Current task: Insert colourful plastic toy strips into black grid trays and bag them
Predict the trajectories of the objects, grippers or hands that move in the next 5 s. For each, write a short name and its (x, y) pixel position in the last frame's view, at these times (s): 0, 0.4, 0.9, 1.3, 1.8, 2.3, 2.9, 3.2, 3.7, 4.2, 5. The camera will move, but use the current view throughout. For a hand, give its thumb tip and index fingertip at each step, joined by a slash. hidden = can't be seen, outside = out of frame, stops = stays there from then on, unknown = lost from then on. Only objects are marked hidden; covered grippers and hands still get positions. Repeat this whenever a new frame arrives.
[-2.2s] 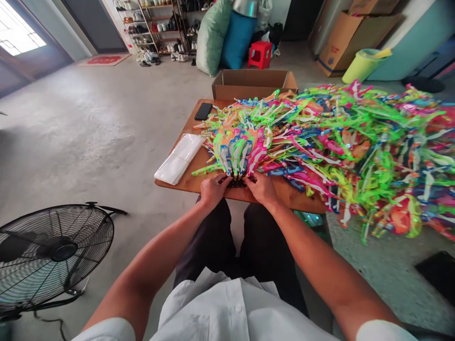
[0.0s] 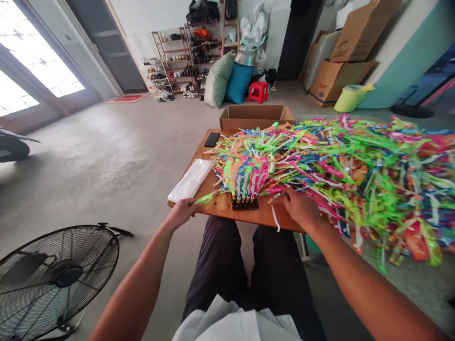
green plastic toy strip: (205, 198) (193, 206) (218, 200) (210, 187) (219, 183) (222, 185) (239, 185) stops
blue and white toy strip: hidden hidden hidden hidden (284, 191) (279, 191) (283, 201) (286, 205) (286, 203) (282, 200) (282, 201)
left hand: (202, 203)/(198, 211) (188, 211)/(191, 208) (222, 213)/(219, 210) (227, 203)/(225, 204) (232, 198)/(230, 201) (233, 201)/(231, 204) (246, 208)/(242, 211) (250, 207)/(245, 211) stops
right hand: (283, 196)/(284, 193) (279, 196)/(284, 190) (234, 221)/(233, 224) (267, 205)/(268, 210) (265, 200)/(266, 205) (257, 202)/(257, 206) (266, 207)/(266, 205) (271, 209)/(272, 209) (270, 208)/(270, 205) (269, 204)/(272, 201) (269, 206)/(270, 204)

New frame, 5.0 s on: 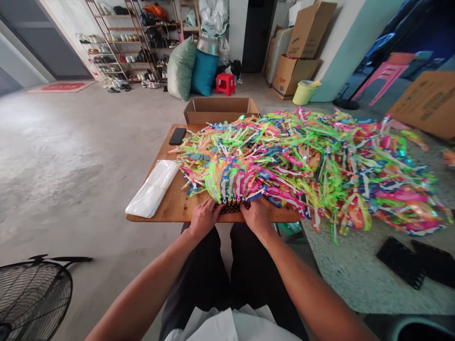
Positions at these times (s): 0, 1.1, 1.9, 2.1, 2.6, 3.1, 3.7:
blue and white toy strip: (254, 196) (253, 199) (262, 187) (261, 185) (257, 185) (253, 184) (246, 186)

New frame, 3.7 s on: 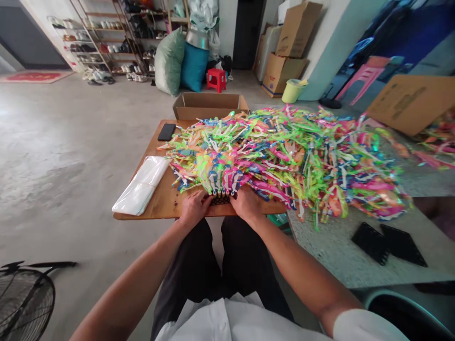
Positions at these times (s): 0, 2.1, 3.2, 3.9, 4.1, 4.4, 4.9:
orange plastic toy strip: hidden hidden (231, 201) (212, 178) stops
pink plastic toy strip: hidden hidden (239, 199) (234, 179) (231, 175) (232, 173) (232, 177)
left hand: (212, 197)/(209, 200) (211, 195)/(203, 193) (232, 227)/(233, 228) (220, 197)/(216, 198) stops

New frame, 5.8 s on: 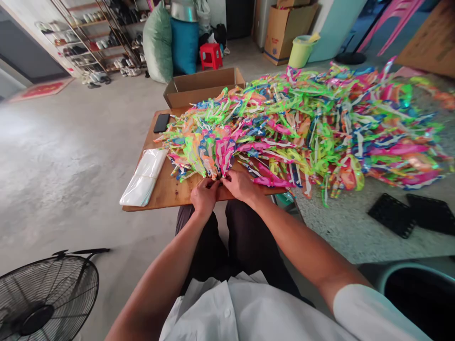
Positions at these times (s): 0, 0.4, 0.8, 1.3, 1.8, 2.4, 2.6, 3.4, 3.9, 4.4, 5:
blue and white toy strip: hidden hidden hidden hidden hidden (242, 176) (204, 170) (199, 170) (196, 171) (190, 171) (207, 163)
pink plastic toy strip: hidden hidden hidden hidden hidden (279, 163) (266, 159) (237, 165) (240, 167) (240, 163) (227, 160)
left hand: (218, 181)/(215, 182) (217, 184)/(216, 185) (217, 184)/(216, 184) (218, 186)/(215, 187) (248, 170)/(249, 167) (222, 183)/(225, 177) (203, 194)/(205, 191) (207, 189)/(208, 185) (205, 191)/(202, 191) (209, 182)/(205, 187) (215, 181)/(211, 186)
right hand: (222, 179)/(224, 178) (220, 181)/(222, 179) (220, 181)/(222, 179) (238, 183)/(238, 183) (254, 185)/(253, 183) (261, 189)/(252, 183) (249, 188)/(243, 186) (237, 181)/(237, 174) (237, 183)/(239, 183) (227, 180)/(229, 181) (224, 180)/(227, 179)

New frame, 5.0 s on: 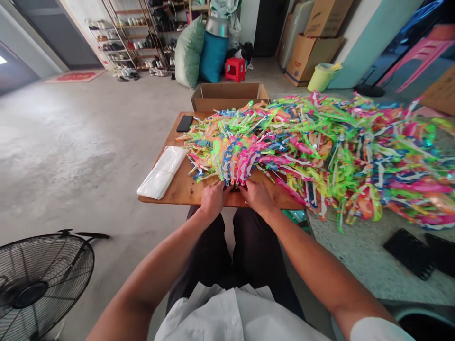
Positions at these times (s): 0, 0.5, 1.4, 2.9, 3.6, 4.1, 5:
blue and white toy strip: hidden hidden hidden (220, 177) (198, 164) (209, 167) (215, 168)
pink plastic toy strip: hidden hidden (285, 168) (242, 175) (270, 168) (250, 165) (247, 165)
left hand: (230, 186)/(225, 190) (230, 186)/(225, 191) (264, 187)/(267, 173) (240, 202)/(240, 198) (213, 182)/(211, 187) (217, 185)/(215, 188) (219, 185)/(219, 187)
right hand: (239, 187)/(242, 186) (237, 185)/(238, 184) (307, 171)/(303, 168) (243, 204)/(245, 202) (250, 183)/(250, 182) (244, 184)/(245, 184) (241, 184)/(242, 184)

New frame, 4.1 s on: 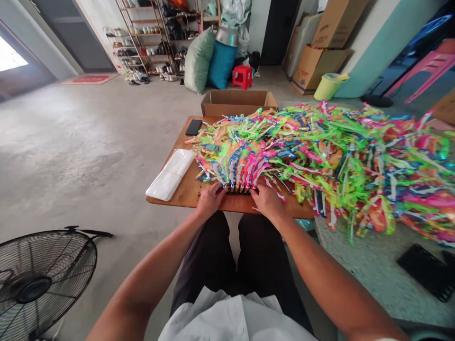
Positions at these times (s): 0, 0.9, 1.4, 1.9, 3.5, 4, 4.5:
stack of clear plastic bags: (171, 174) (171, 174) (171, 174) (171, 174) (172, 169) (175, 174) (170, 201)
left hand: (225, 189)/(223, 192) (228, 190)/(227, 192) (228, 189)/(225, 192) (223, 200)/(220, 202) (174, 154)/(174, 159) (159, 173)/(164, 175) (166, 205)/(175, 200)

